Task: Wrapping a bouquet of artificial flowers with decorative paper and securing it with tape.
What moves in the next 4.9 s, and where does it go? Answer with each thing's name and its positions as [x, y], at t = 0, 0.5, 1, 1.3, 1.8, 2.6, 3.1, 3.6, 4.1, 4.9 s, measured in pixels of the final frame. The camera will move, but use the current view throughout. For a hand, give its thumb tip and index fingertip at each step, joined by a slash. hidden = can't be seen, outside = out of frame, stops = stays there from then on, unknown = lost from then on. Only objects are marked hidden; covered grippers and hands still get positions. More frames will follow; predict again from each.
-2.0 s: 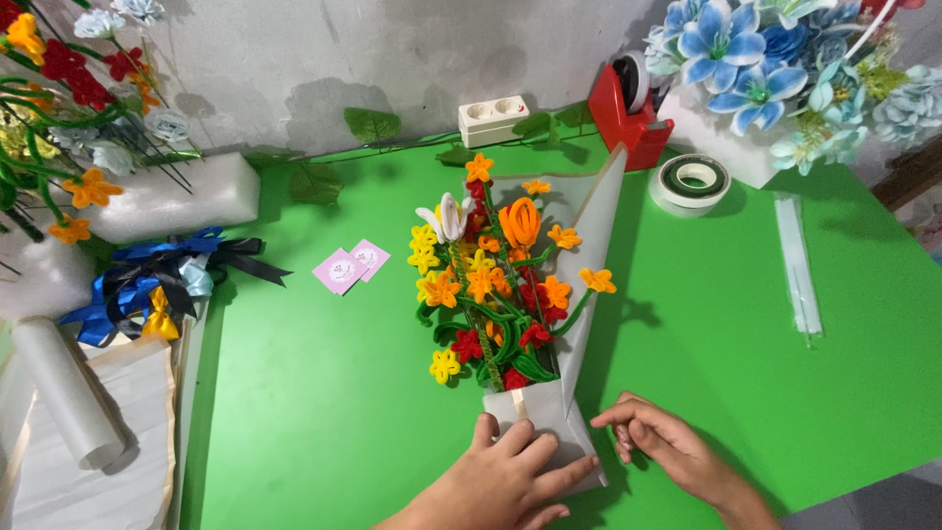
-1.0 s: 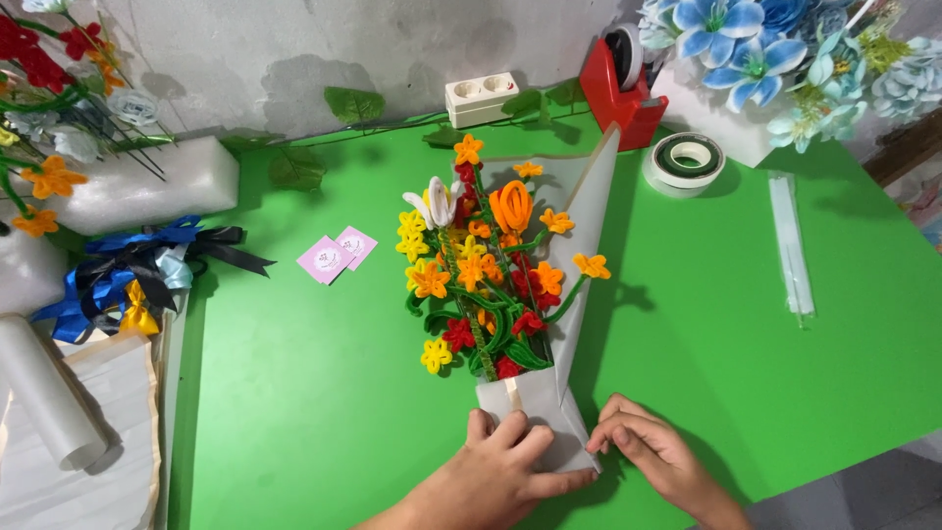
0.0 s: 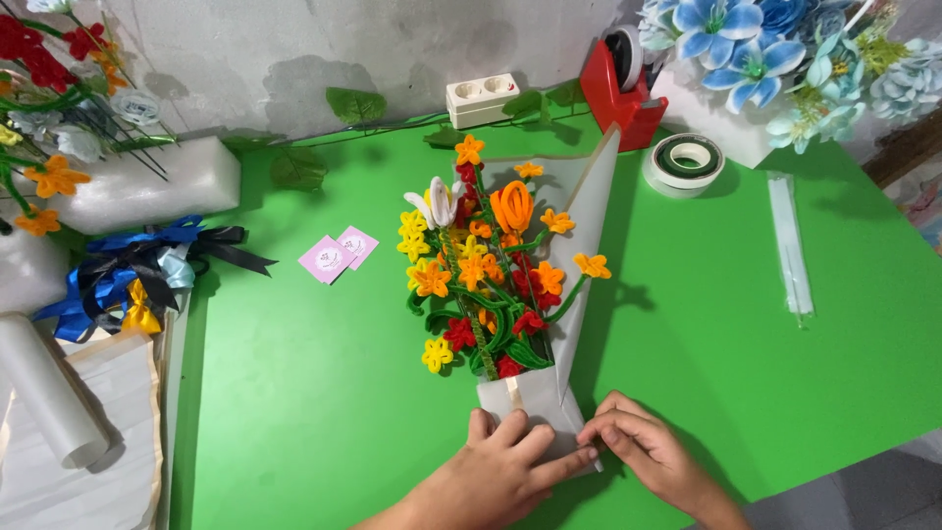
left hand: [550, 477]/[595, 453] [549, 478]/[593, 455] [546, 478]/[590, 475] [546, 471]/[594, 473] stops
right hand: [605, 432]/[579, 441] [583, 449]/[577, 445] [599, 480]/[589, 466] [632, 469]/[608, 464] [626, 445]/[586, 446] [611, 445]/[582, 443] [605, 446]/[583, 447] [592, 443]/[579, 442] [586, 451]/[576, 436] [582, 446]/[581, 380]

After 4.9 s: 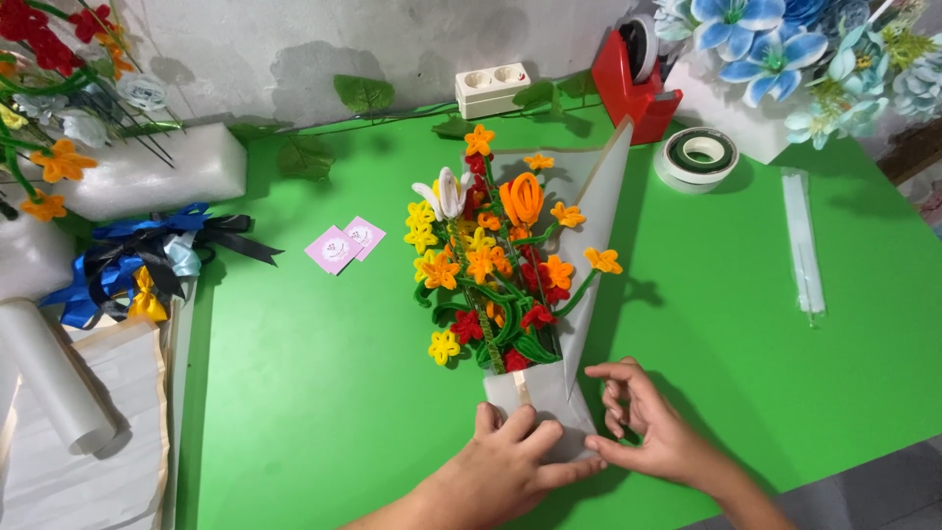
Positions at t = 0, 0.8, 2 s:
right hand: [589, 442]/[589, 376] [570, 408]/[573, 344] [579, 417]/[592, 356]

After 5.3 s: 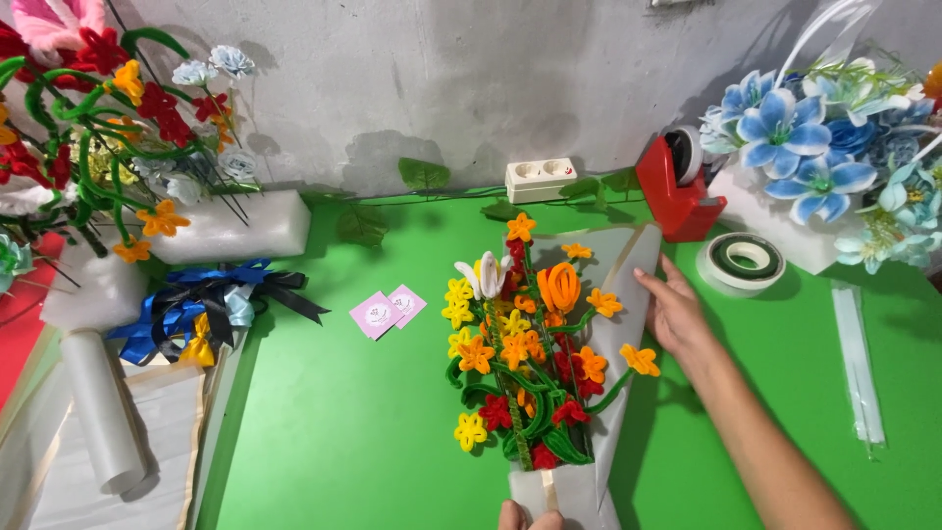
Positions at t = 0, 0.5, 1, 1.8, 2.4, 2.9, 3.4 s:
translucent gold-edged wrapping sheet: [37, 456] [37, 456] [37, 456] [37, 456] [37, 456] outside outside
right hand: [638, 275]/[663, 255] [644, 242]/[659, 226] [669, 241]/[677, 231] [679, 299]/[673, 282] [749, 297]/[743, 270] [506, 400]/[474, 354] outside

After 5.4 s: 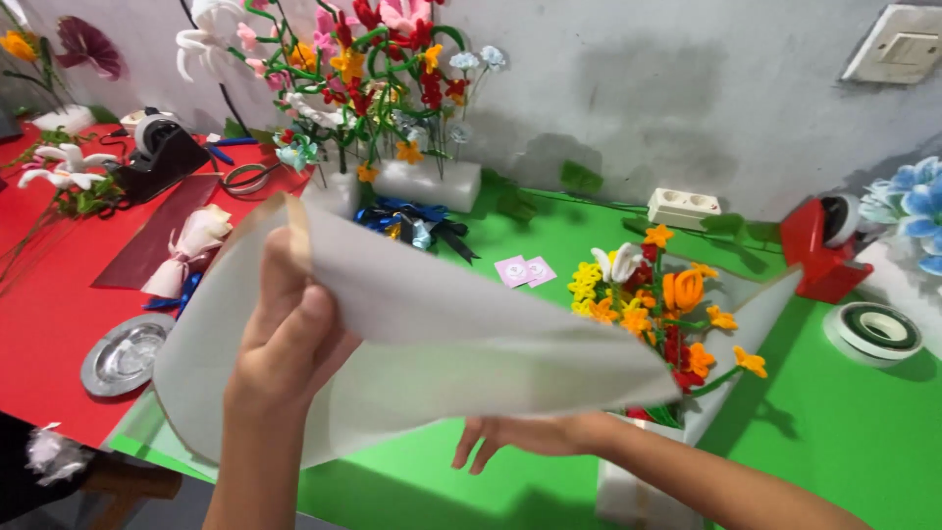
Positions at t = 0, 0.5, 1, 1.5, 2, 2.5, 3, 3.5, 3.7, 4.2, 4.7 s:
translucent gold-edged wrapping sheet: [368, 346] [485, 377] [463, 386] [478, 381] [480, 389] [484, 390] [501, 382] stops
right hand: [473, 416]/[445, 401] [567, 308]/[533, 293] [580, 393]/[532, 380] [602, 453]/[550, 427] [559, 525]/[557, 496] outside/[539, 508] outside/[542, 516] outside/[552, 518] outside/[567, 515] outside/[568, 521] outside

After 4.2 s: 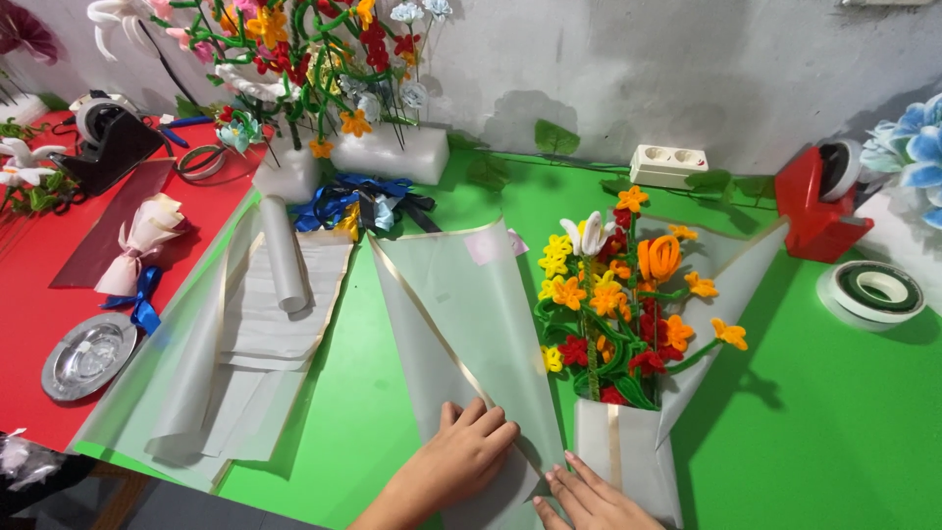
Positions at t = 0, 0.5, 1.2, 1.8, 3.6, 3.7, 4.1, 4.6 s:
left hand: [501, 443]/[498, 445] [503, 442]/[501, 443] [514, 443]/[519, 438] [519, 478]/[517, 455] [528, 503]/[528, 448] stops
right hand: [547, 523]/[537, 502] outside/[540, 522] outside outside unknown

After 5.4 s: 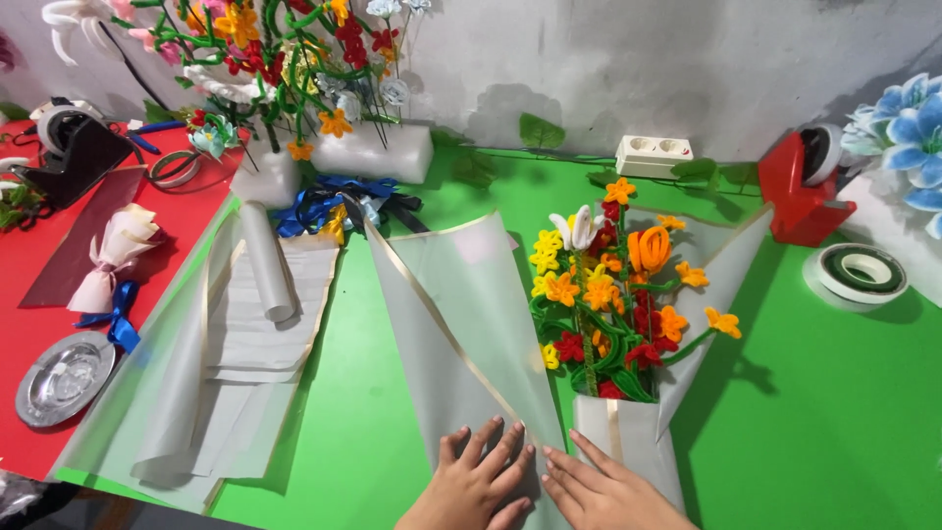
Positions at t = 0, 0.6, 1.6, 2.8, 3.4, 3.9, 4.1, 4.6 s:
left hand: [526, 503]/[529, 450] [476, 397]/[491, 360] [476, 473]/[493, 429] [514, 487]/[518, 466] [515, 484]/[523, 471] [514, 478]/[521, 471] stops
right hand: [561, 503]/[547, 477] [559, 501]/[546, 482] [556, 507]/[545, 485] [711, 452]/[687, 407] [673, 422]/[660, 407] [599, 406]/[589, 385] [581, 388]/[560, 353] [581, 397]/[568, 383]

